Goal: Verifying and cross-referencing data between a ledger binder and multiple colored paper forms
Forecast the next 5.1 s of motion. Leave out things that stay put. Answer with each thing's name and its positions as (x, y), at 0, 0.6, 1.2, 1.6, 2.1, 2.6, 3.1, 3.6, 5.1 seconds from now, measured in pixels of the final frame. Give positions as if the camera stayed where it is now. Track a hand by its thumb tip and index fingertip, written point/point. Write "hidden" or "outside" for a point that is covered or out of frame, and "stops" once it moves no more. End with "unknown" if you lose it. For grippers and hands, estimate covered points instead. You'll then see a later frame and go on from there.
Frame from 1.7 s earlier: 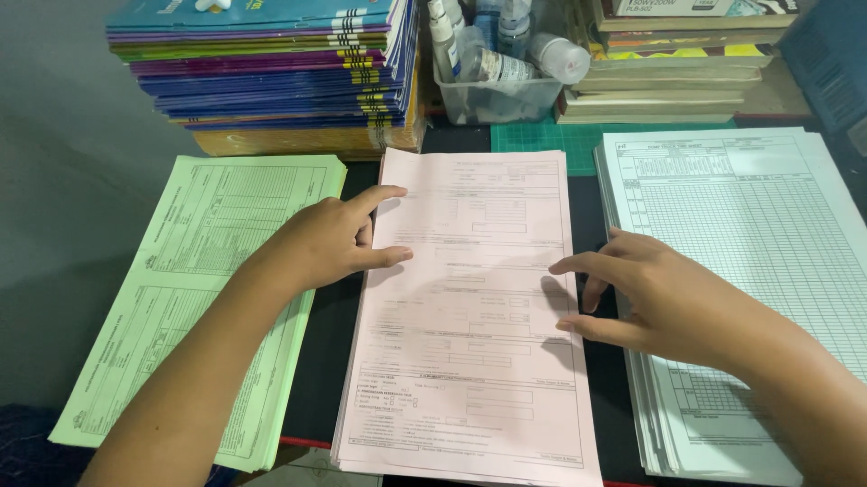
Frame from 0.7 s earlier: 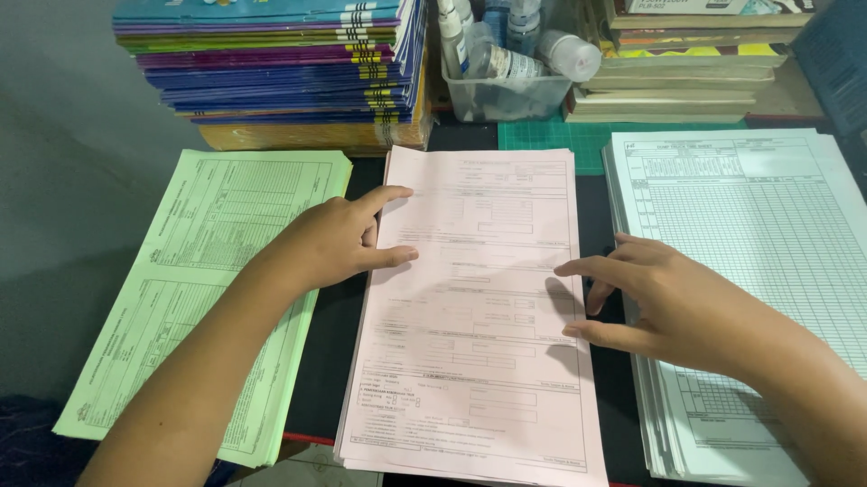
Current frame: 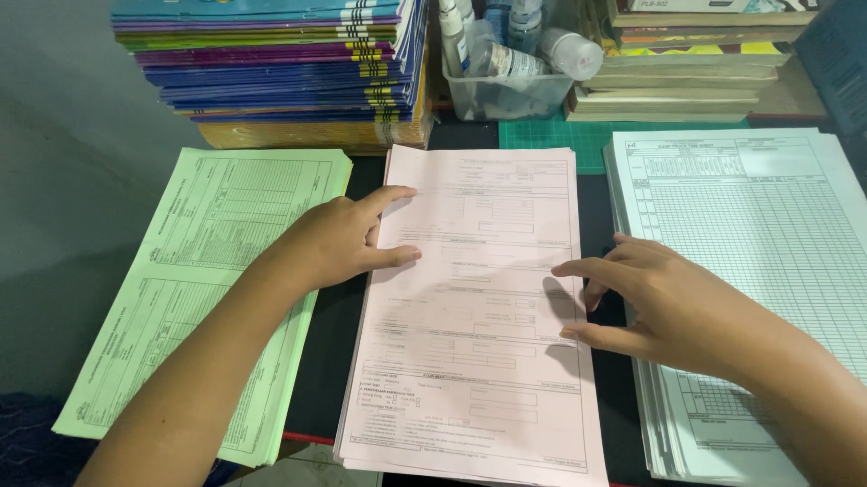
left hand: (415, 259)/(411, 196) (417, 260)/(407, 196) (415, 262)/(408, 195) (423, 269)/(412, 197) (424, 281)/(413, 195) (425, 269)/(413, 197) (425, 269)/(413, 194) (426, 272)/(408, 191) (575, 270)/(655, 162)

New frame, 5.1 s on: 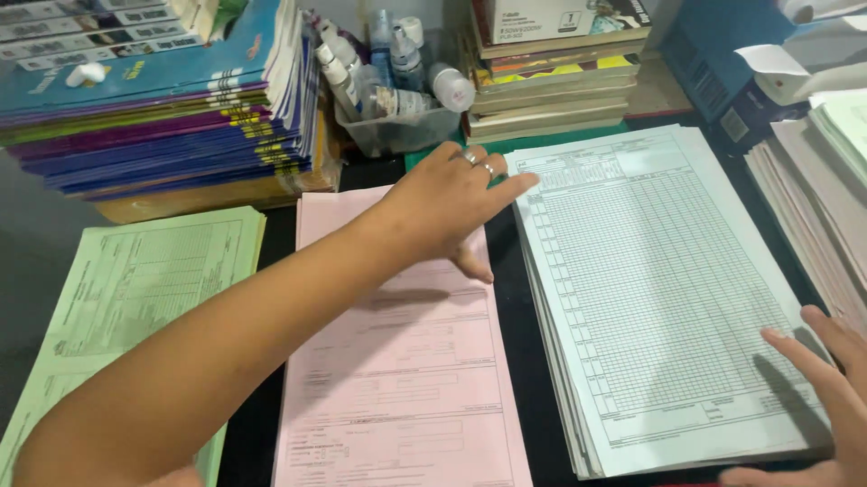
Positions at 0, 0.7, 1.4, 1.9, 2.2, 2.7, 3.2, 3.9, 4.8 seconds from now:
green printed form sheet: (848, 124) (848, 124) (848, 124) (669, 242) (546, 323) (216, 348) (120, 390) (111, 373) (103, 373)
left hand: (483, 285)/(529, 177) (520, 231)/(583, 131) (506, 231)/(556, 142) (371, 307)/(384, 232) (398, 486)/(425, 320) (117, 360)/(164, 339) outside (27, 392)/(16, 340) (2, 384)/(23, 337)

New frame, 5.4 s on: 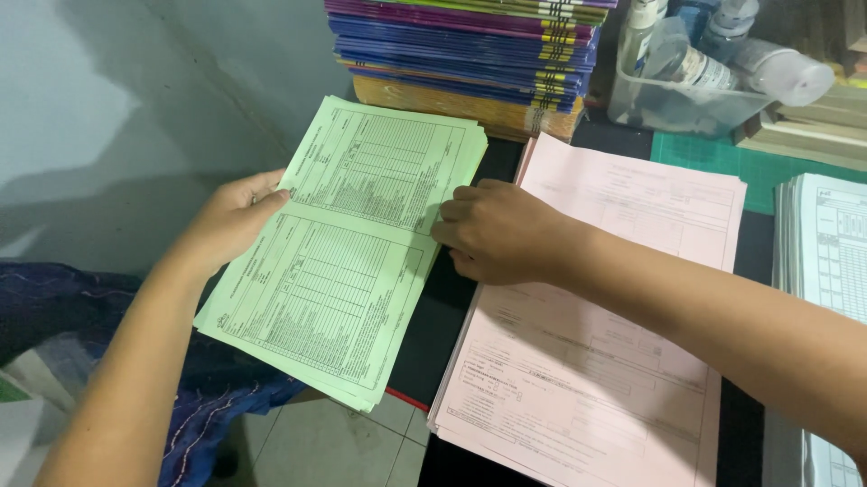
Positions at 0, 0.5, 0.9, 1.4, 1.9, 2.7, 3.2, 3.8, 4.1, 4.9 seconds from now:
left hand: (290, 195)/(292, 174) (290, 194)/(285, 171) (256, 212)/(259, 183) (250, 285)/(242, 214) (250, 287)/(252, 239) (289, 239)/(264, 188) (314, 229)/(285, 172) (510, 263)/(512, 215) (526, 263)/(538, 233) (525, 266)/(541, 235)
right hand: (458, 253)/(461, 245) (453, 260)/(457, 254) (420, 327)/(443, 325) (479, 213)/(496, 216) (471, 208)/(478, 209) (481, 239)/(494, 224) (484, 240)/(488, 222) (704, 276)/(700, 234) (738, 306)/(724, 267) (732, 313)/(712, 270)

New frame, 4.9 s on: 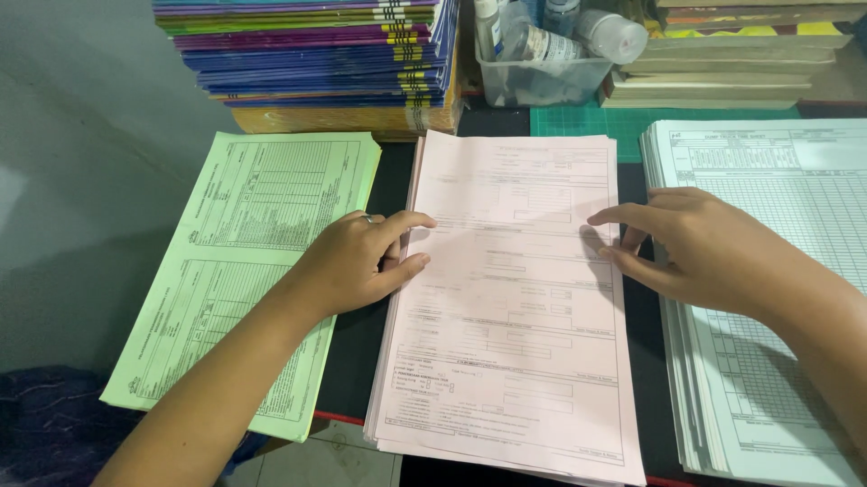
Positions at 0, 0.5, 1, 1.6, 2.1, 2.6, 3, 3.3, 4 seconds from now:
left hand: (423, 263)/(432, 229) (426, 259)/(429, 226) (405, 237)/(423, 215) (404, 240)/(432, 220) (412, 244)/(431, 221) (415, 248)/(434, 224) (419, 250)/(435, 225) (432, 244)/(413, 158) (428, 240)/(414, 177)
right hand: (611, 261)/(590, 226) (607, 267)/(587, 222) (607, 269)/(594, 232) (613, 269)/(598, 235) (601, 278)/(587, 232) (596, 285)/(584, 236) (603, 275)/(597, 235) (599, 257)/(603, 169) (612, 252)/(606, 185)

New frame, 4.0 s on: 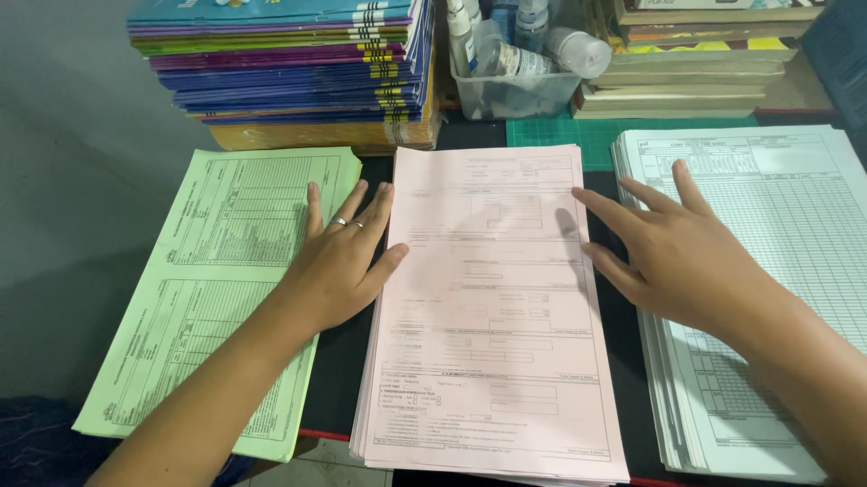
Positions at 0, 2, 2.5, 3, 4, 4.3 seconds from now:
white form sheet with round logo: hidden outside outside outside (848, 280) (794, 261)
left hand: (408, 251)/(393, 189) (508, 348)/(543, 291) (575, 365)/(608, 335) (654, 274)/(701, 248) (685, 272)/(759, 145) (702, 231)/(742, 113)

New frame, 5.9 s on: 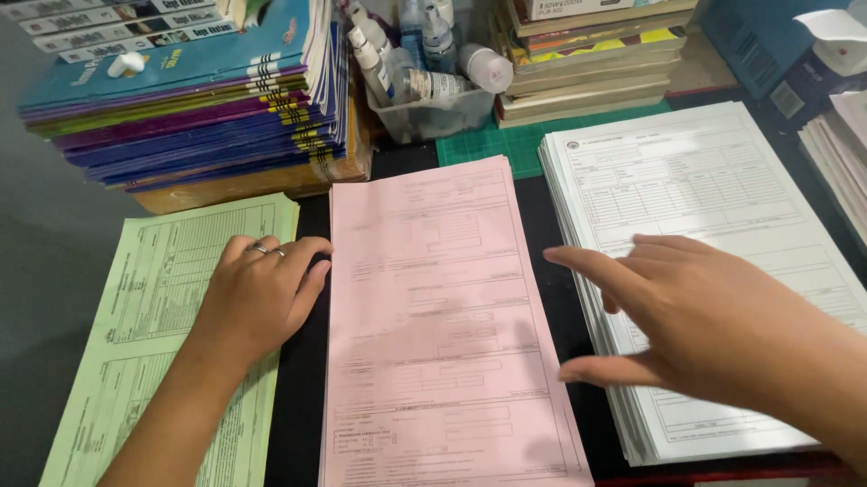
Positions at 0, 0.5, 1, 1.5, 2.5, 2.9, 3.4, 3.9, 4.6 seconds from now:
left hand: (323, 267)/(320, 256) (338, 277)/(341, 269) (342, 281)/(347, 266) (340, 285)/(348, 257) (322, 284)/(336, 248) (328, 287)/(343, 249) (331, 287)/(349, 249) (335, 290)/(348, 247) (337, 292)/(348, 248)
right hand: (572, 377)/(557, 258) (523, 365)/(497, 257) (525, 349)/(502, 255) (532, 344)/(508, 251) (543, 342)/(517, 272) (525, 344)/(507, 273) (531, 340)/(513, 270) (534, 342)/(515, 272) (537, 345)/(518, 277)

